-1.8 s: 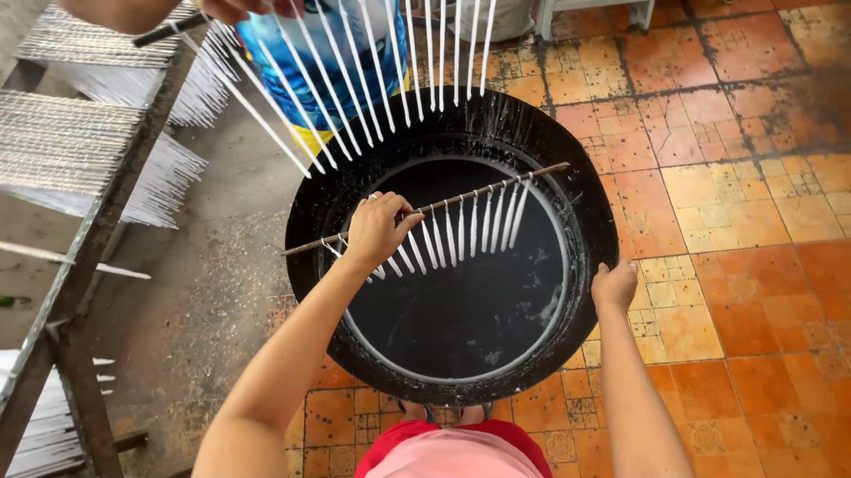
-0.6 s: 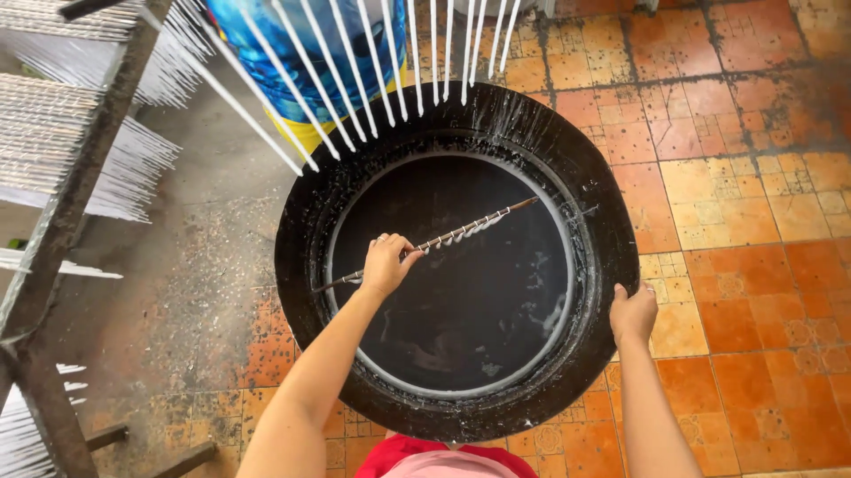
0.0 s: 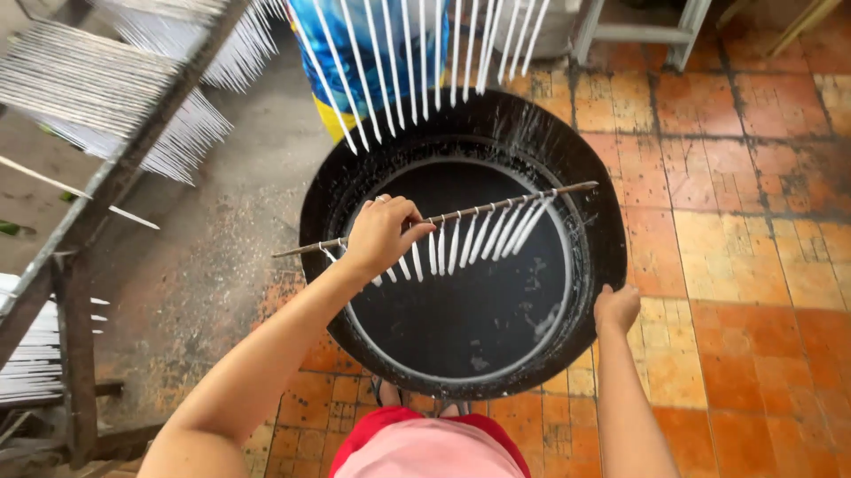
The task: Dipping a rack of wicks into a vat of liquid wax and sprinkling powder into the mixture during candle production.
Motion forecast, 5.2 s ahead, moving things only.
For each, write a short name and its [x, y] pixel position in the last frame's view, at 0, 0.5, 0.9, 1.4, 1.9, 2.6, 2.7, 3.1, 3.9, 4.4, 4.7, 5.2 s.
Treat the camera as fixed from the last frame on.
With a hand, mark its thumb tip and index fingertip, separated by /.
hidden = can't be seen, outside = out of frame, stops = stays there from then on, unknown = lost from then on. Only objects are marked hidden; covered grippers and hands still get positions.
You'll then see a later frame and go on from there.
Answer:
wooden rod with hanging white candles: [439, 228] [440, 185] [449, 186] [461, 226] [468, 230] [445, 221] [441, 221] [434, 199] [451, 220] [441, 200] [442, 225] [438, 226]
left hand: [431, 228]/[416, 225] [431, 165]/[412, 169] [442, 166]/[415, 164] [464, 203]/[436, 203] [471, 202]/[443, 204] [452, 197]/[399, 200] [444, 199]/[396, 206] [435, 174]/[383, 180] [439, 212]/[420, 209] [432, 205]/[421, 200] [434, 233]/[426, 232] [433, 232]/[424, 231]
right hand: [610, 289]/[617, 291] [603, 284]/[615, 278] [601, 277]/[617, 273] [524, 209]/[515, 173] [496, 201]/[490, 188] [608, 280]/[646, 276] [594, 297]/[626, 292] [601, 298]/[615, 292] [597, 304]/[634, 296] [603, 303]/[628, 288] [607, 297]/[630, 285] [606, 295]/[631, 286]

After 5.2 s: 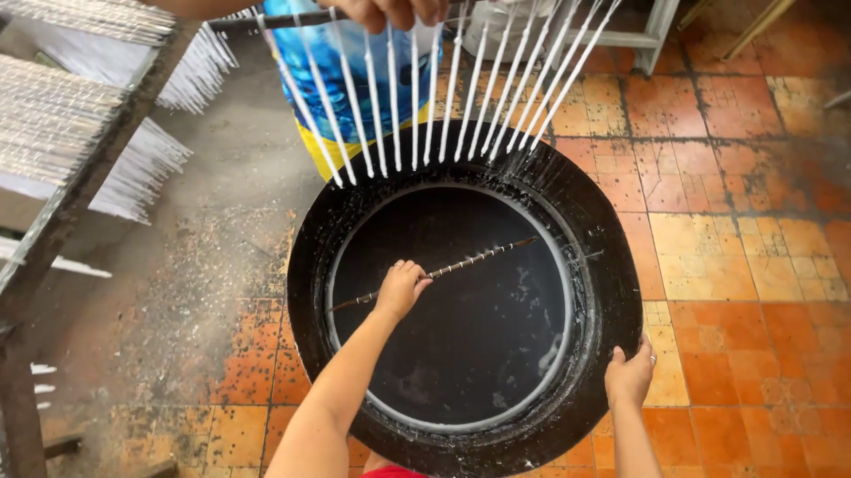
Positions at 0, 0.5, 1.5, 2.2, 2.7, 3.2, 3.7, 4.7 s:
wooden rod with hanging white candles: [436, 274] [434, 280] [526, 325] [549, 368] [551, 349] [700, 411] outside [460, 262]
left hand: [431, 280]/[422, 279] [430, 283]/[419, 282] [535, 270]/[478, 286] [618, 287]/[547, 314] [752, 222]/[624, 298] unknown
right hand: [622, 348]/[645, 336] [620, 348]/[634, 336] [620, 351]/[643, 331] [623, 342]/[636, 328] [622, 346]/[633, 330] [616, 344]/[624, 331] [615, 342]/[626, 328] [614, 348]/[626, 337]

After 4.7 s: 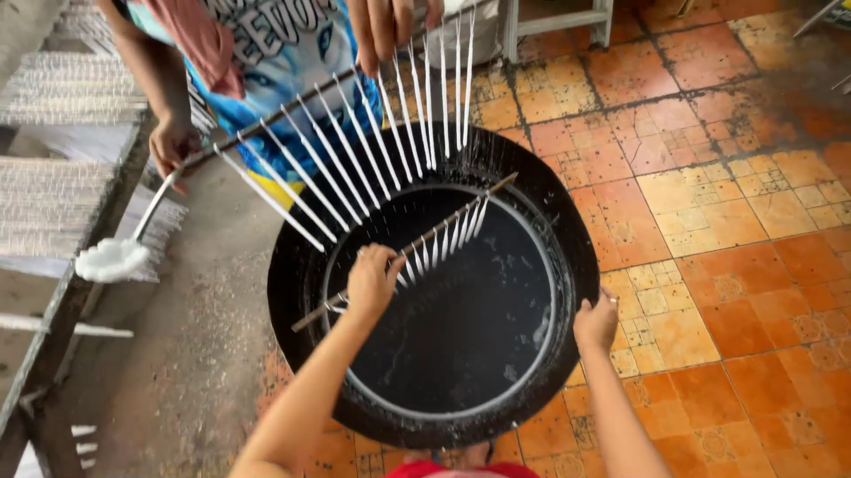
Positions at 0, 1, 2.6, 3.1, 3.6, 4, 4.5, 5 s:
wooden rod with hanging white candles: [415, 250] [410, 269] hidden outside outside outside outside outside

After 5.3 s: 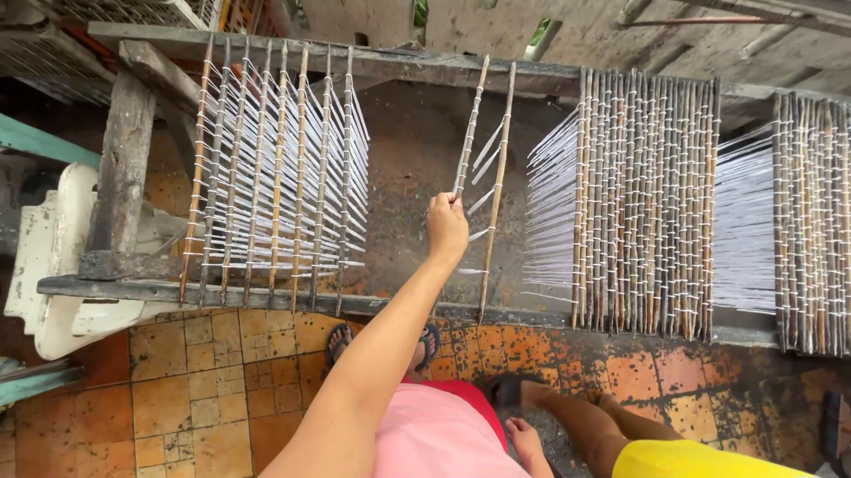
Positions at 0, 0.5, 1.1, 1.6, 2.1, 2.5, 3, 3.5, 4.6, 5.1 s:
left hand: [455, 202]/[457, 200] [466, 210]/[467, 206] [291, 199]/[292, 192] [164, 203]/[169, 199] [180, 179]/[186, 174] [177, 167]/[184, 162] [189, 171]/[198, 166] [399, 245]/[414, 239] [426, 251]/[438, 246] [351, 204]/[369, 199]
right hand: [507, 421]/[506, 419] [506, 421]/[504, 421] [483, 395]/[483, 397] [325, 262]/[334, 255] [359, 220]/[365, 214] [450, 225]/[452, 210] [378, 291]/[382, 293] [464, 267]/[482, 258] [473, 265]/[491, 252] [412, 267]/[412, 253]

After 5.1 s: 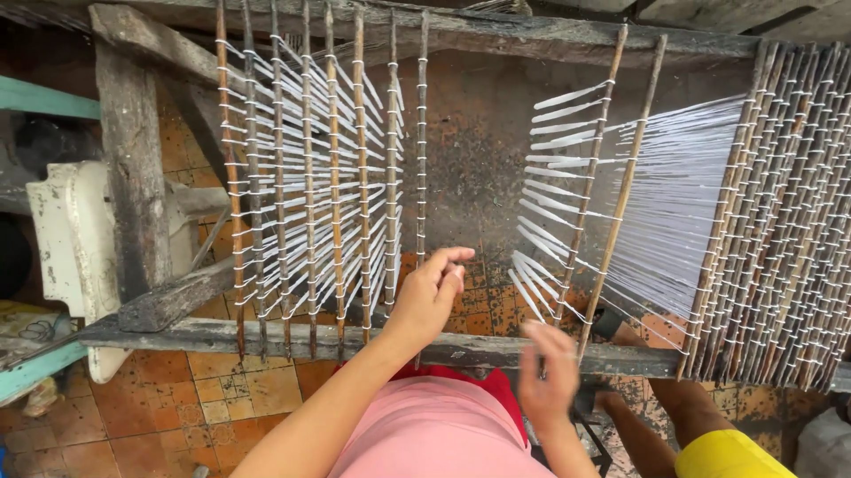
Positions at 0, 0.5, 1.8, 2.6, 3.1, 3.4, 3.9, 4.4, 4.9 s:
wooden rod with hanging white candles: [422, 183] [422, 190] hidden hidden outside outside outside outside outside
left hand: [454, 270]/[471, 254] [380, 292]/[395, 265] outside outside outside outside outside outside outside
right hand: [525, 343]/[526, 327] [412, 298]/[422, 292] unknown

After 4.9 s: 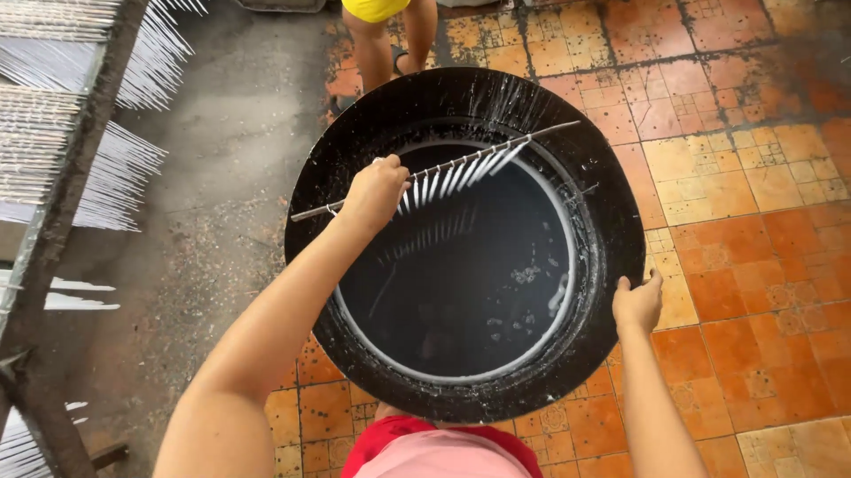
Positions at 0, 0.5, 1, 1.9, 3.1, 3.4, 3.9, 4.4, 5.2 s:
wooden rod with hanging white candles: [436, 174] [434, 225] [449, 236] [476, 241] [473, 249] [447, 185] [440, 207] [446, 192] [517, 293]
left hand: [405, 186]/[400, 181] [421, 240]/[418, 236] [429, 252]/[427, 252] [434, 240]/[428, 235] [436, 250]/[432, 243] [420, 197]/[415, 193] [422, 223]/[418, 217] [419, 203]/[413, 198] [450, 281]/[449, 271]
right hand: [624, 281]/[654, 274] [627, 275]/[651, 270] [628, 274]/[648, 269] [628, 279]/[649, 269] [628, 282]/[642, 276] [629, 281]/[646, 276] [631, 278]/[649, 276] [629, 280]/[647, 272] [574, 276]/[572, 244]

